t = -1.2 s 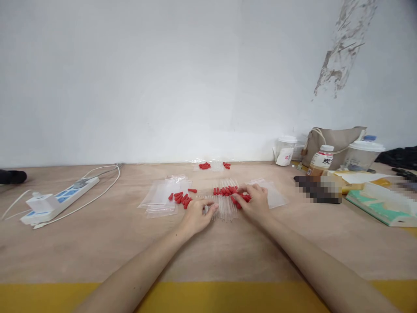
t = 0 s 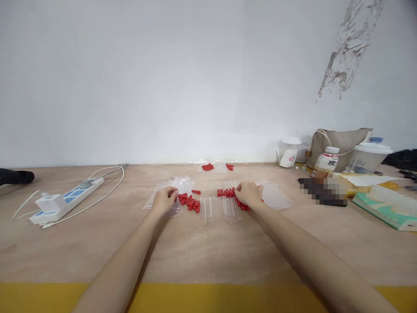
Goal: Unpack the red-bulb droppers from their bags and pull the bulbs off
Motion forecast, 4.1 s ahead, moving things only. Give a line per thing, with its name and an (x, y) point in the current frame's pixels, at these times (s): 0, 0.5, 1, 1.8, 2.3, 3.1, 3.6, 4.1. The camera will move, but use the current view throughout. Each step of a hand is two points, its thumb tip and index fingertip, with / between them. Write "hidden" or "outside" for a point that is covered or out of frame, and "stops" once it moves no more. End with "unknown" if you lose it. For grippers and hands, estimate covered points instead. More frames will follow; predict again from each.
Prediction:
red rubber bulb: (236, 190) (230, 185) (209, 202) (214, 227) (179, 191) (183, 198) hidden hidden
clear dropper tube: (234, 183) (226, 177) (221, 199) (223, 226) (229, 195) (214, 208) hidden hidden
left hand: (178, 191)/(179, 193) (186, 191)/(188, 191) (215, 204)/(214, 207) (210, 226)/(210, 229) (178, 193)/(182, 187) (188, 197)/(190, 200) (211, 194)/(207, 198) unknown
right hand: (238, 190)/(237, 193) (235, 187)/(234, 190) (229, 207)/(225, 198) (231, 225)/(229, 226) (238, 199)/(232, 196) (212, 211)/(219, 209) (243, 195)/(243, 201) (246, 200)/(245, 206)

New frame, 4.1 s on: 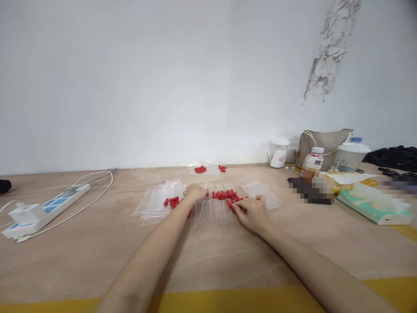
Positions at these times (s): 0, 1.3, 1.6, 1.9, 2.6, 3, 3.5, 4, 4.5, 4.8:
red rubber bulb: hidden (200, 214) (202, 217) (204, 226) (202, 232) (177, 201) (174, 199) (165, 201) hidden hidden
clear dropper tube: hidden (218, 211) (215, 215) (213, 225) (212, 231) (225, 205) (215, 198) (211, 212) hidden hidden
right hand: (236, 203)/(236, 209) (224, 207)/(224, 210) (218, 218)/(213, 216) (219, 224)/(215, 225) (219, 229)/(217, 230) (232, 206)/(229, 207) (219, 199)/(218, 201) (208, 209)/(213, 210) (221, 191)/(221, 195) (212, 195)/(215, 191)

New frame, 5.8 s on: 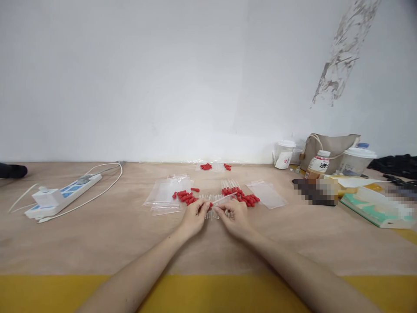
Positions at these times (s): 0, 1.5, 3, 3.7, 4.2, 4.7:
red rubber bulb: (210, 206) (173, 188) hidden hidden hidden hidden
red rubber bulb: hidden hidden (224, 192) (224, 191) (228, 193) (226, 213)
clear dropper tube: hidden hidden hidden (223, 183) (215, 189) (215, 212)
left hand: (210, 202)/(213, 207) (171, 192)/(174, 186) (204, 216)/(206, 210) (205, 217)/(208, 208) (203, 207)/(206, 191) (209, 212)/(211, 212)
right hand: (218, 207)/(217, 211) (235, 198)/(229, 198) (237, 186)/(237, 188) (227, 188)/(232, 191) (232, 190)/(233, 195) (224, 215)/(224, 211)

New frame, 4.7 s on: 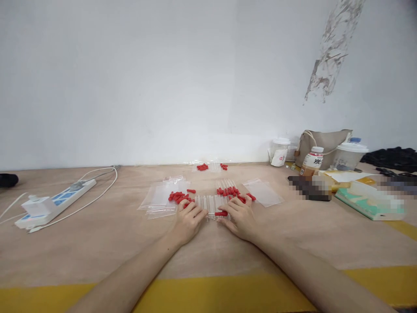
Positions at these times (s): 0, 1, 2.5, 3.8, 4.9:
red rubber bulb: (222, 214) (241, 197) hidden hidden hidden
clear dropper tube: (210, 214) (196, 201) hidden hidden hidden
clear dropper tube: hidden hidden hidden (210, 203) (211, 216)
left hand: (205, 213)/(206, 213) (190, 207)/(195, 206) (194, 203)/(197, 201) (205, 205)/(208, 202) (202, 215)/(199, 220)
right hand: (219, 217)/(220, 212) (240, 198)/(237, 200) (242, 183)/(243, 186) (206, 201)/(205, 211) (218, 213)/(214, 215)

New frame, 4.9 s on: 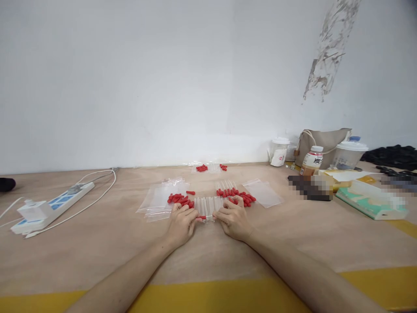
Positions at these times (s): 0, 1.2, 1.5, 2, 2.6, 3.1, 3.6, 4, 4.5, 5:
red rubber bulb: (202, 217) (174, 194) (172, 201) hidden hidden hidden hidden hidden hidden hidden
clear dropper tube: (211, 218) (213, 202) (209, 211) hidden hidden hidden hidden hidden hidden hidden
red rubber bulb: hidden hidden (219, 194) (219, 194) (219, 194) (201, 210) (207, 219) (210, 225) (171, 192) (179, 197)
clear dropper tube: hidden hidden hidden hidden (218, 186) (202, 199) (215, 217) (217, 226) (224, 201) (209, 205)
left hand: (201, 217)/(198, 223) (175, 196)/(175, 194) (176, 198)/(179, 197) (170, 196)/(173, 191) (173, 198)/(176, 195) (202, 204)/(206, 208) (208, 219)/(213, 217) (211, 227)/(210, 229) (171, 195)/(175, 189) (182, 198)/(182, 197)
right hand: (218, 215)/(214, 217) (213, 205)/(215, 208) (206, 211)/(213, 208) (225, 191)/(225, 194) (221, 190)/(224, 190) (205, 204)/(207, 214) (220, 217)/(213, 212) (222, 224)/(217, 225) (231, 203)/(226, 204) (209, 199)/(210, 204)

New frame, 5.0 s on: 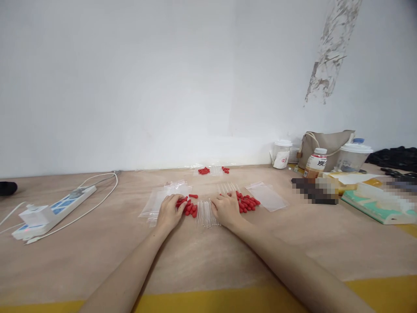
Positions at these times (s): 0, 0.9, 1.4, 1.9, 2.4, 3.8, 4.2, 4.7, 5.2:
red rubber bulb: hidden (223, 197) (223, 197) (222, 197) (219, 188) (206, 225) (167, 197) (169, 198) (159, 199)
clear dropper tube: hidden (222, 188) (222, 188) (218, 181) (215, 175) (216, 224) (230, 201) (228, 207) (223, 212)
left hand: (185, 202)/(185, 201) (208, 226)/(204, 202) (213, 224)/(207, 201) (190, 205)/(190, 201) (192, 207)/(193, 205) (204, 222)/(202, 227) (167, 198)/(171, 194) (174, 198)/(173, 198) (166, 194)/(166, 193)
right hand: (213, 202)/(214, 207) (233, 238)/(227, 196) (233, 225)/(231, 195) (221, 196)/(223, 190) (218, 184)/(219, 188) (225, 222)/(222, 225) (234, 202)/(231, 204) (232, 207)/(231, 209) (226, 208)/(231, 210)

